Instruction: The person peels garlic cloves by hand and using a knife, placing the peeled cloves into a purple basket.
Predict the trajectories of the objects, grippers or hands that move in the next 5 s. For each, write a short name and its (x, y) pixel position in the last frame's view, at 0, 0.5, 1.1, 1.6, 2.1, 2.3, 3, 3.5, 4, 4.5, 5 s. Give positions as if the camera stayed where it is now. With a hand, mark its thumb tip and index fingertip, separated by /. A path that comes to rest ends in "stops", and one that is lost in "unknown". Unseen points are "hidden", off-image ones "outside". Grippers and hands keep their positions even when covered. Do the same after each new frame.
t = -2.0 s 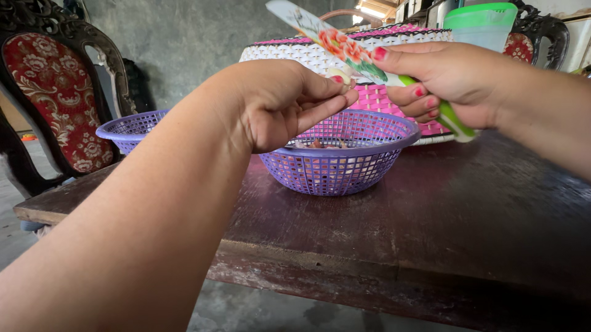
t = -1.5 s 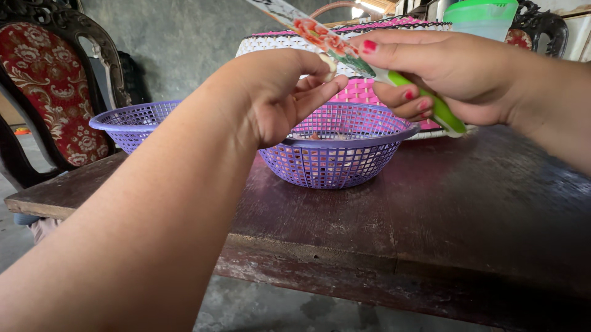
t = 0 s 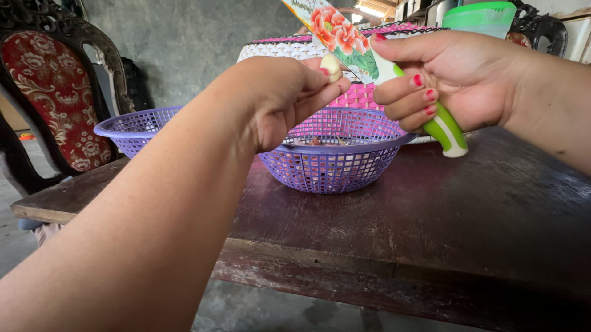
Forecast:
floral knife with green handle: (379, 69) (381, 64) (381, 63) (379, 59) (364, 75) (367, 70) (375, 64) (381, 58) (386, 50) (388, 59) (382, 61)
garlic clove: (330, 66) (337, 74) (346, 89) (358, 84) (362, 94) (361, 88) (358, 92) (360, 86) (357, 77) (354, 68) (334, 57)
left hand: (328, 73)/(333, 70) (340, 85)/(335, 77) (348, 95)/(348, 92) (366, 97)/(348, 88) (371, 109)/(354, 98) (363, 107)/(347, 98) (355, 87)/(347, 89) (355, 81)/(349, 85) (341, 71)/(349, 74) (362, 84)/(348, 61) (325, 55)/(323, 54)
right hand: (376, 43)/(394, 68) (368, 42)/(408, 77) (366, 83)/(389, 95) (368, 76)/(392, 102) (367, 97)/(379, 120) (375, 90)/(380, 114) (365, 77)/(383, 103) (373, 86)/(392, 103) (372, 81)/(392, 90) (373, 66)/(382, 74) (374, 37)/(372, 77)

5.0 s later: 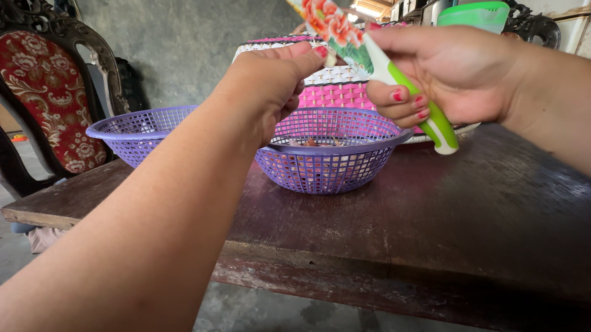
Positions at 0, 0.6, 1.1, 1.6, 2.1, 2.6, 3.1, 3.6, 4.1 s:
garlic clove: (330, 57) (332, 49) (325, 56) (331, 59) (333, 42) (331, 54) (200, 82) (320, 60) (328, 53)
left hand: (321, 55)/(319, 54) (321, 48)/(317, 51) (324, 58)/(322, 62) (330, 51)/(320, 68) (327, 32)/(321, 53) (328, 53)/(328, 72) (204, 83)/(188, 85) (317, 63)/(324, 63) (323, 46)/(324, 52)
right hand: (369, 37)/(367, 77) (372, 30)/(377, 62) (367, 33)/(375, 67) (365, 35)/(384, 77) (378, 24)/(375, 55) (376, 29)/(386, 62) (365, 49)/(373, 80) (367, 43)/(365, 79) (367, 37)/(360, 70)

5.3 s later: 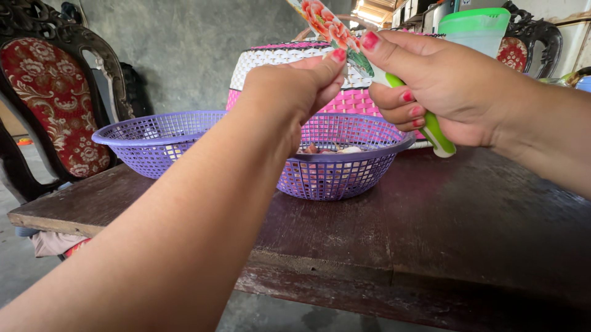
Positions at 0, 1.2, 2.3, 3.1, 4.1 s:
floral knife with green handle: (374, 69) (379, 107) (396, 97) (377, 97) (389, 92)
garlic clove: (344, 68) (332, 91) (323, 97) hidden (340, 74)
left hand: (337, 55)/(336, 63) (334, 100)/(337, 100) (316, 91)/(320, 89) (335, 76)/(320, 74) (323, 77)/(324, 67)
right hand: (367, 44)/(363, 66) (384, 76)/(401, 111) (391, 72)/(394, 103) (373, 70)/(380, 105) (386, 64)/(403, 91)

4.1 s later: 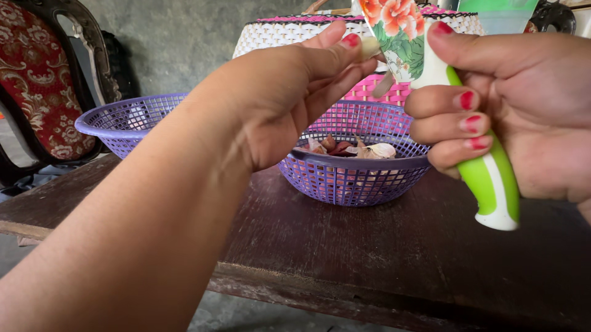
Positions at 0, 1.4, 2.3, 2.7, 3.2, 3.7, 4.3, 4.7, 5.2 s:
floral knife with green handle: (430, 69) (442, 64) (401, 88) (364, 87) (383, 85) (397, 68) (401, 62) (400, 72) (389, 53)
garlic clove: (368, 47) (353, 51) (230, 67) hidden hidden hidden hidden hidden hidden
left hand: (349, 49)/(346, 38) (344, 58)/(344, 44) (235, 73)/(231, 66) (191, 113)/(191, 108) (306, 117)/(316, 104) (359, 162)/(355, 151) (363, 160)/(374, 153) (350, 160)/(358, 152) (322, 73)/(327, 74)
right hand: (431, 33)/(448, 69) (447, 15)/(410, 66) (405, 66)/(395, 98) (363, 73)/(373, 87) (381, 69)/(406, 99) (391, 50)/(394, 79) (394, 44)/(399, 68) (386, 54)/(394, 75) (385, 25)/(396, 56)

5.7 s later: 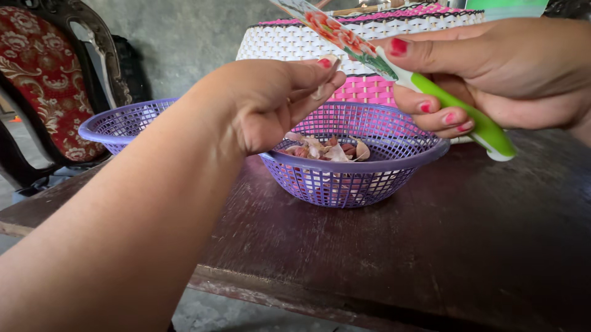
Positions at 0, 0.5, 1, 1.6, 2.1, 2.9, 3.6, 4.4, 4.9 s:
floral knife with green handle: (392, 70) (383, 75) (381, 68) (405, 72) (414, 57) (411, 62) (414, 54) (413, 59) (415, 59)
garlic clove: (328, 70) (344, 79) (347, 82) (362, 88) (364, 68) (370, 73) (363, 64) (355, 54) (355, 64)
left hand: (323, 69)/(329, 64) (347, 66)/(351, 72) (357, 78)/(354, 80) (364, 76)/(365, 80) (369, 62)/(367, 72) (365, 71)/(368, 78) (349, 56)/(348, 48) (362, 66)/(357, 51) (362, 49)/(358, 59)
right hand: (394, 49)/(417, 88) (388, 70)/(344, 60) (386, 65)/(355, 65) (398, 54)/(397, 74) (406, 25)/(418, 56) (408, 33)/(421, 64) (415, 29)/(416, 61) (399, 27)/(442, 68) (407, 29)/(440, 67)

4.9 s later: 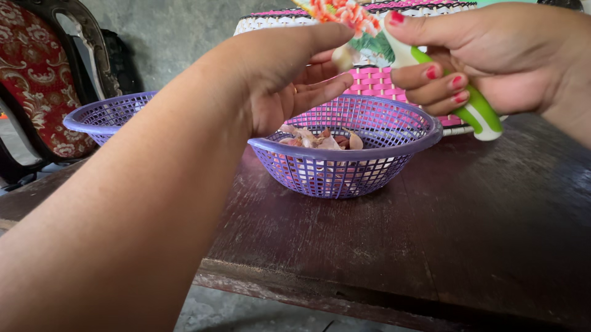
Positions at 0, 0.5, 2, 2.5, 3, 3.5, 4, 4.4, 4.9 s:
floral knife with green handle: (402, 52) (411, 47) (395, 56) (389, 68) (401, 54) (409, 56) (397, 60) (395, 60) (401, 67)
garlic clove: (343, 56) (345, 68) (351, 58) (355, 71) (352, 58) (338, 35) (333, 59) (297, 56) hidden
left hand: (349, 41)/(345, 52) (341, 61)/(345, 62) (349, 56)/(347, 60) (349, 71)/(338, 71) (343, 64)/(300, 47) (336, 48)/(302, 25) (324, 50)/(331, 56) (294, 57)/(294, 57) (247, 91)/(231, 88)
right hand: (394, 21)/(425, 59) (404, 19)/(419, 50) (391, 33)/(408, 62) (385, 50)/(414, 81) (393, 25)/(396, 60) (399, 31)/(420, 64) (385, 36)/(432, 78) (388, 42)/(409, 67) (396, 49)/(406, 75)

